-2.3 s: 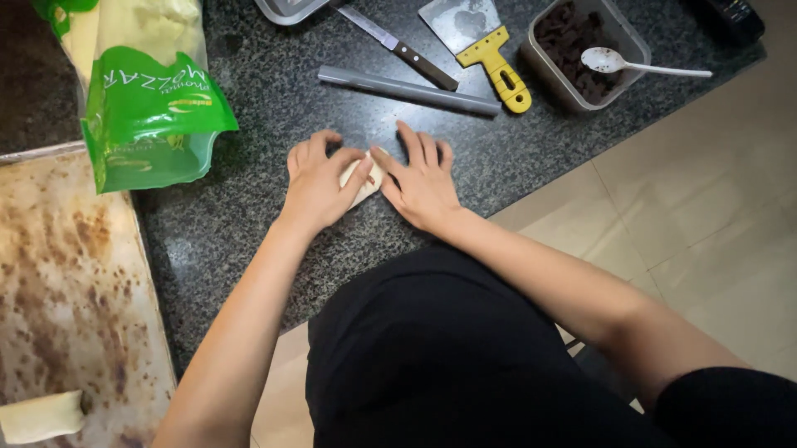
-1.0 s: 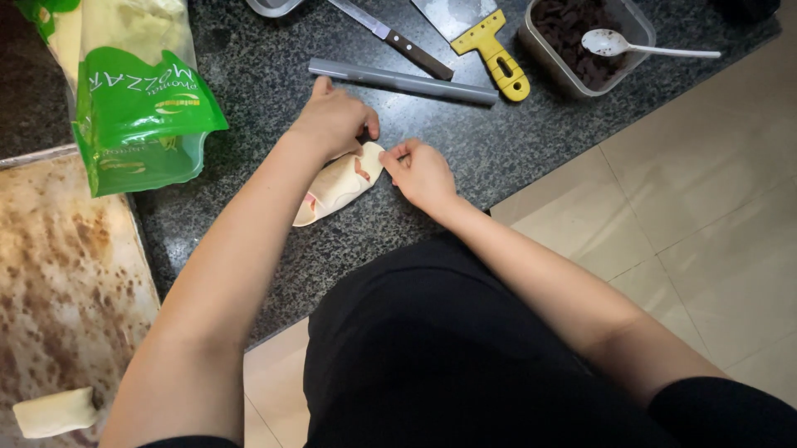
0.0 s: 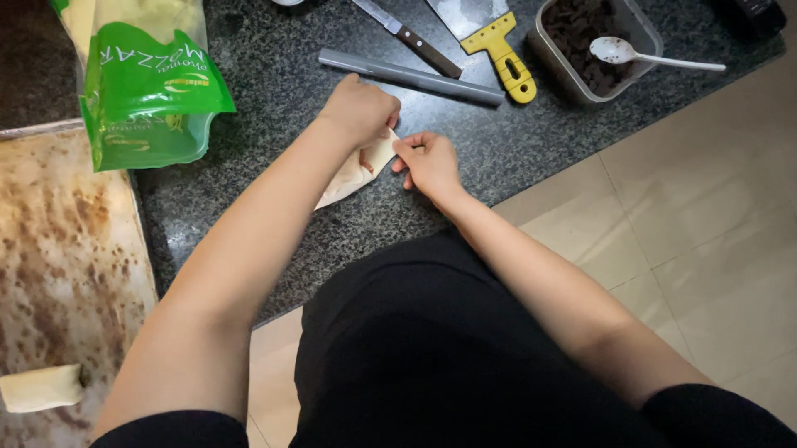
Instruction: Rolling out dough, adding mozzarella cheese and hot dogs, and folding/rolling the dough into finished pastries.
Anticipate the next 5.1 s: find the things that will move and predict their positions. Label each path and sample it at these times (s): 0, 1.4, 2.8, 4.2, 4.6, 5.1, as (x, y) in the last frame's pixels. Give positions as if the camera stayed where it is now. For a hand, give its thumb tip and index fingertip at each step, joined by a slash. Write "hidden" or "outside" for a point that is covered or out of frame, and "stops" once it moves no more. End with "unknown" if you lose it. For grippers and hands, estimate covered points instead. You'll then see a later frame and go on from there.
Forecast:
dough pastry with hot dog filling: (352, 171) (341, 177) stops
left hand: (384, 138)/(386, 129) (335, 191)/(344, 168) (293, 247)/(288, 224) (353, 247)/(328, 215) (351, 241)/(316, 208) (352, 241)/(318, 205)
right hand: (396, 143)/(398, 149) (358, 192)/(357, 186) (377, 178)/(384, 173) (288, 155)/(309, 165) (290, 152)/(303, 161) (287, 148)/(307, 156)

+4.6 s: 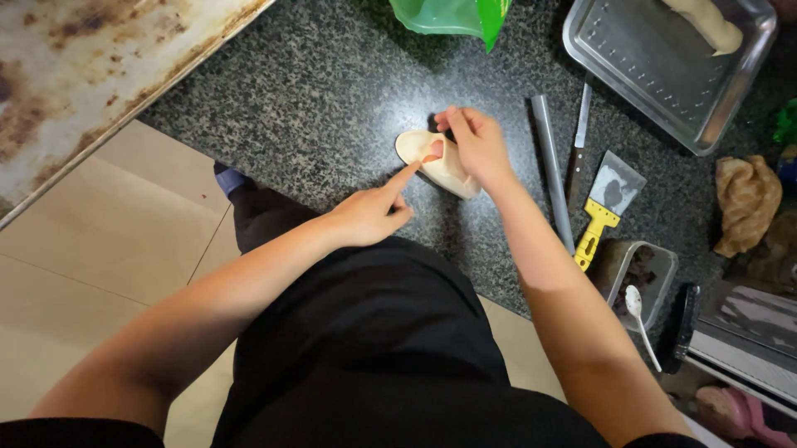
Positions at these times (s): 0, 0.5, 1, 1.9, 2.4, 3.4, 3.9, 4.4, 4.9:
dough pastry with hot dog filling: (438, 163) (442, 169) (444, 167) (443, 170) (450, 170) (467, 172) (464, 177) (467, 178) (455, 177)
left hand: (409, 215)/(415, 161) (406, 214)/(417, 162) (408, 213)/(416, 165) (408, 202)/(418, 161) (409, 152)/(395, 146) (458, 181)/(449, 175) (453, 214)/(450, 199) (455, 233)/(478, 184) (443, 236)/(468, 189)
right hand: (451, 110)/(439, 121) (462, 110)/(450, 126) (455, 111)/(446, 134) (426, 118)/(434, 151) (429, 143)/(419, 138) (474, 149)/(472, 146) (490, 178)/(474, 167) (495, 139)/(496, 138) (446, 147)/(451, 152)

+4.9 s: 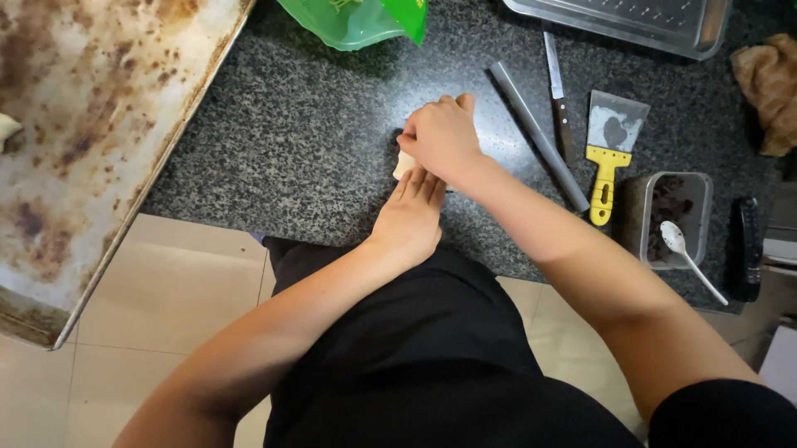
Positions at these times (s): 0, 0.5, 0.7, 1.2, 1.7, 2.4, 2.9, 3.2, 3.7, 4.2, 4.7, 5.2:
dough pastry with hot dog filling: (423, 164) (435, 168) (435, 168) (437, 169) (438, 168) (433, 170) (435, 171) (429, 177) (440, 189) (427, 176) (422, 176) (425, 162)
left hand: (434, 224)/(438, 171) (392, 146)/(397, 135) (402, 136)/(410, 127) (410, 145)/(413, 144) (409, 145)/(418, 140) (415, 180)/(402, 137) (420, 178)/(403, 131) (423, 179)/(420, 160) (422, 208)/(434, 176) (371, 191)/(400, 159) (416, 211)/(424, 153) (406, 153)/(407, 142)
right hand: (403, 140)/(411, 141) (490, 139)/(489, 138) (470, 197)/(478, 195) (461, 198)/(470, 198) (459, 196)/(471, 195) (450, 192)/(475, 158) (479, 172)/(483, 151) (446, 185)/(446, 165) (452, 210)/(459, 174) (455, 214)/(466, 175) (413, 206)/(435, 155) (446, 170)/(449, 157)

